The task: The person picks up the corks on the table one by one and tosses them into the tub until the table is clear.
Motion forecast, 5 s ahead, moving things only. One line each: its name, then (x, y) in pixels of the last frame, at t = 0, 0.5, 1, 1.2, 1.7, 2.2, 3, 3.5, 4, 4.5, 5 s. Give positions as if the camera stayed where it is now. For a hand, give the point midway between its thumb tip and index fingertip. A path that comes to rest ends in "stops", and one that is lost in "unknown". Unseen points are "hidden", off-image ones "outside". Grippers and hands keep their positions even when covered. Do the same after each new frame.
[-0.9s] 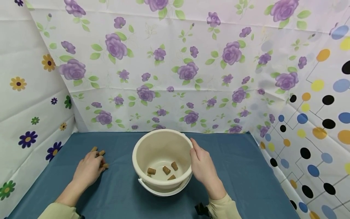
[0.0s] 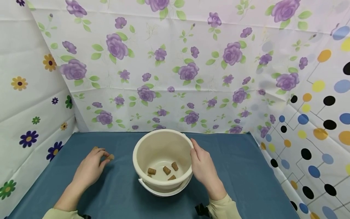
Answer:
brown cork: (110, 157) (124, 149) (126, 142) (126, 141) (130, 142) (133, 142) (142, 148) (146, 149) (154, 150) (159, 153) (160, 152)
left hand: (110, 158) (122, 150) (125, 144) (126, 143) (130, 143) (132, 144) (141, 149) (145, 150) (152, 152) (157, 154) (158, 153)

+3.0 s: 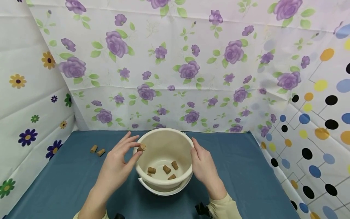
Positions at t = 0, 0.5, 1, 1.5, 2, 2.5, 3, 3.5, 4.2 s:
brown cork: (142, 147) (146, 149) (154, 150) (160, 152) (161, 152) (161, 151) (162, 176) stops
left hand: (141, 148) (145, 150) (152, 151) (158, 153) (159, 152) (158, 152) (158, 152) (158, 152) (154, 150)

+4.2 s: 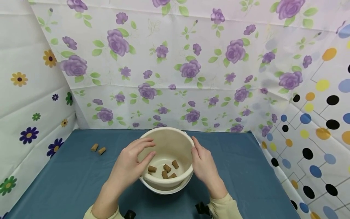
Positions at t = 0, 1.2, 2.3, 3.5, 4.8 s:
left hand: (155, 149) (145, 144) (112, 151) (102, 151) (99, 150)

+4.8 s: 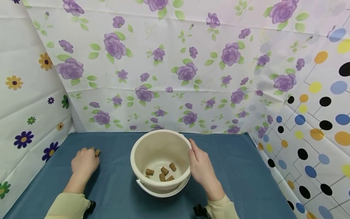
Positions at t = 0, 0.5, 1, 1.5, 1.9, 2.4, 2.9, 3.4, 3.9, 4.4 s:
brown cork: (98, 152) (96, 152) (99, 152) (101, 150) (102, 149) (102, 150) (108, 148) (113, 144) (118, 141) (118, 141)
left hand: (95, 153) (96, 154) (97, 154) (102, 152) (101, 152) (101, 154) (108, 150) (114, 146) (117, 143) (118, 141)

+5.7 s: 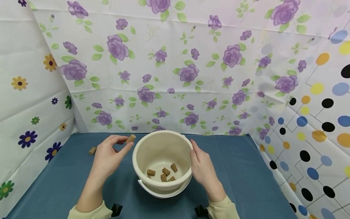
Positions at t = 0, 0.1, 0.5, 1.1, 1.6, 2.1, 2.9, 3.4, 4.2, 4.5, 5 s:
brown cork: (131, 139) (132, 138) (138, 137) (147, 143) (149, 145) (152, 147) (160, 153) hidden hidden hidden hidden
left hand: (130, 139) (132, 139) (138, 138) (147, 144) (149, 147) (151, 148) (159, 153) (159, 152) (157, 151) (156, 150) (153, 149)

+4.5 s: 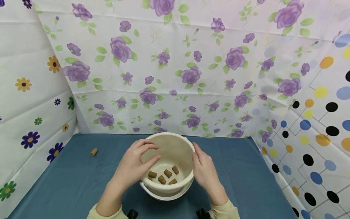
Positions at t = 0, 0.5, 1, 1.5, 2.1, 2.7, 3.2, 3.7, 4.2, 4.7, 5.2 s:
left hand: (158, 152) (155, 151) (149, 147) (147, 145) (142, 141) (133, 144) (118, 150) (103, 152) (94, 151) stops

